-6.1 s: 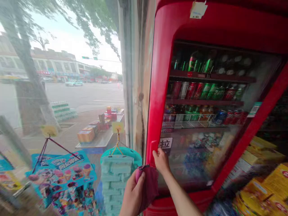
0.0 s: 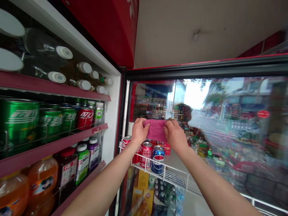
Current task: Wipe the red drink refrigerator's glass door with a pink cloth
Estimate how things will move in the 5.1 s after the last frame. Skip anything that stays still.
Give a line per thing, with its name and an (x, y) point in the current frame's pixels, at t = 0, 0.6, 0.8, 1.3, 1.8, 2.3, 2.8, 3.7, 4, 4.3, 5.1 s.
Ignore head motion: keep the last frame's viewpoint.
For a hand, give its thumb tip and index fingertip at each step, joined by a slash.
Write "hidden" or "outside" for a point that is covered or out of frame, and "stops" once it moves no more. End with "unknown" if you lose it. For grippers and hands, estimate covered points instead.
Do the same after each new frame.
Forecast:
pink cloth: (156, 130) (149, 127) (147, 127) (147, 125) (137, 112) (140, 89) (143, 84) (190, 87) (210, 88) (222, 89) (251, 88)
left hand: (148, 124)/(147, 122) (143, 123)/(144, 122) (141, 123)/(141, 122) (142, 134)/(145, 127) (131, 121)/(134, 114) (133, 98)/(135, 89) (139, 95)/(139, 85) (187, 96)/(187, 85) (208, 97)/(207, 85) (220, 98)/(219, 86) (249, 98)/(253, 86)
right hand: (166, 126)/(166, 127) (152, 131)/(150, 129) (149, 131)/(147, 127) (147, 133)/(143, 127) (138, 122)/(134, 114) (137, 97)/(136, 89) (142, 94)/(140, 85) (189, 98)/(187, 86) (209, 100)/(207, 87) (222, 101)/(221, 87) (249, 98)/(250, 86)

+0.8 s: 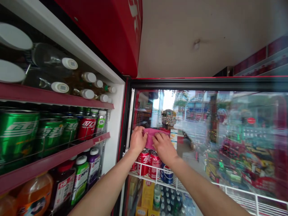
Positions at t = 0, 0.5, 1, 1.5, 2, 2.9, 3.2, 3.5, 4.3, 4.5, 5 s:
pink cloth: (152, 137) (152, 135) (141, 121) (144, 97) (147, 92) (197, 94) (220, 95) (234, 96) (268, 94) (273, 94) (275, 110)
left hand: (145, 132)/(146, 131) (146, 145)/(149, 137) (135, 130)/(138, 122) (137, 106)/(139, 97) (143, 102)/(143, 92) (195, 104)/(193, 92) (218, 105)/(216, 92) (233, 105)/(230, 92) (268, 105)/(270, 92) (272, 106)/(274, 92) (276, 122)/(279, 108)
right hand: (154, 142)/(152, 137) (151, 144)/(148, 137) (142, 132)/(138, 123) (141, 105)/(140, 97) (146, 102)/(144, 93) (197, 106)/(194, 93) (220, 108)/(216, 94) (235, 108)/(232, 93) (267, 105)/(266, 92) (269, 106)/(272, 90) (275, 121)/(273, 106)

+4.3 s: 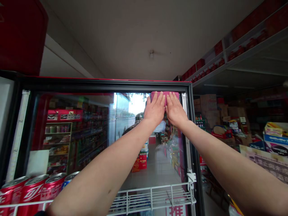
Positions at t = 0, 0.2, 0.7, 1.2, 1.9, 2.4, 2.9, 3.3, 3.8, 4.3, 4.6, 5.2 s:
pink cloth: (165, 97) (168, 97) (171, 109) (172, 133) (171, 129) (158, 100) (156, 128) (152, 147) (142, 123) (135, 108) (133, 127) (127, 154)
left hand: (164, 107)/(166, 96) (167, 107)/(169, 96) (170, 120)/(173, 108) (171, 146)/(174, 134) (168, 140)/(172, 128) (155, 110)/(157, 97) (153, 140)/(155, 126) (152, 164)/(152, 149) (137, 133)/(140, 121) (129, 117)/(133, 106) (127, 139)/(132, 126) (125, 170)/(126, 155)
right hand: (166, 106)/(166, 95) (169, 107)/(169, 94) (173, 118)/(172, 107) (176, 144)/(173, 132) (173, 139)/(172, 127) (159, 109)/(158, 97) (157, 137)/(155, 127) (157, 161)/(152, 150) (147, 131)/(140, 122) (138, 117)/(133, 105) (136, 137)/(132, 128) (129, 167)/(126, 155)

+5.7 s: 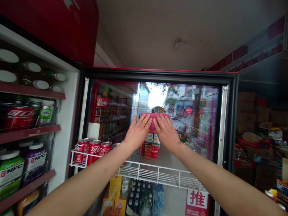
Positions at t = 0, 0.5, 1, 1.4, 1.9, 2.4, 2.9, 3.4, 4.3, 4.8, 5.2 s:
pink cloth: (153, 121) (150, 91) (144, 101) (137, 119) (136, 129) (135, 89) (121, 117) (115, 119) (98, 117) (103, 103) (98, 99)
left hand: (148, 128)/(152, 119) (144, 97)/(148, 89) (137, 110)/(141, 99) (131, 129)/(135, 119) (125, 138)/(131, 129) (91, 132)/(90, 120) (83, 146)/(84, 132) (76, 154)/(77, 139) (66, 158)/(66, 142) (55, 164)/(57, 147) (57, 163)/(56, 146)
right hand: (157, 129)/(153, 120) (152, 97)/(149, 89) (145, 110)/(141, 99) (139, 131)/(135, 120) (138, 138)/(127, 129) (132, 95)/(126, 86) (117, 124)/(111, 115) (116, 127)/(102, 119) (94, 125)/(87, 117) (97, 109)/(93, 104) (86, 105)/(87, 94)

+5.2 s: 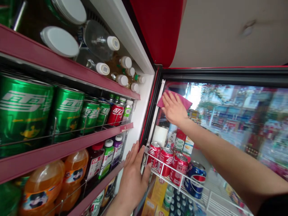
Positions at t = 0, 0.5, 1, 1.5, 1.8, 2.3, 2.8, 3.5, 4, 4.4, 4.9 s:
pink cloth: (174, 102) (169, 131) (207, 147) (195, 142) (166, 130) (192, 140) (240, 160) outside outside outside outside
left hand: (146, 164)/(145, 146) (160, 172)/(156, 151) (175, 178)/(171, 156) (172, 182)/(169, 157) (184, 184)/(179, 158) (218, 193)/(207, 164) (265, 212)/(251, 177) outside outside outside outside
right hand: (162, 107)/(162, 95) (164, 140)/(155, 135) (204, 158)/(188, 150) (189, 151)/(177, 142) (161, 136)/(154, 132) (187, 146)/(178, 141) (236, 169)/(219, 156) outside outside outside outside

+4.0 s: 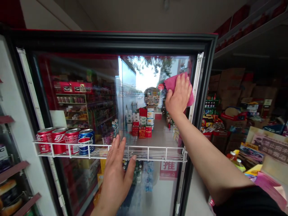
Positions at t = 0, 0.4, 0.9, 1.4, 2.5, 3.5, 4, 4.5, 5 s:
pink cloth: (179, 89) (169, 118) (177, 88) (161, 102) (164, 114) (151, 97) (157, 111) (151, 81) (151, 104)
left hand: (134, 157)/(126, 138) (140, 152)/(133, 133) (139, 153)/(134, 134) (137, 154)/(132, 136) (133, 155)/(127, 137) (130, 143)/(123, 126) (125, 139)/(119, 124) (115, 134)/(109, 118) (108, 127)/(102, 112)
right hand: (171, 91)/(179, 74) (163, 125)/(155, 115) (167, 95)/(166, 80) (154, 110)/(145, 99) (157, 123)/(149, 113) (143, 106)/(140, 92) (151, 121)/(143, 111) (142, 85)/(146, 68) (145, 113)/(137, 102)

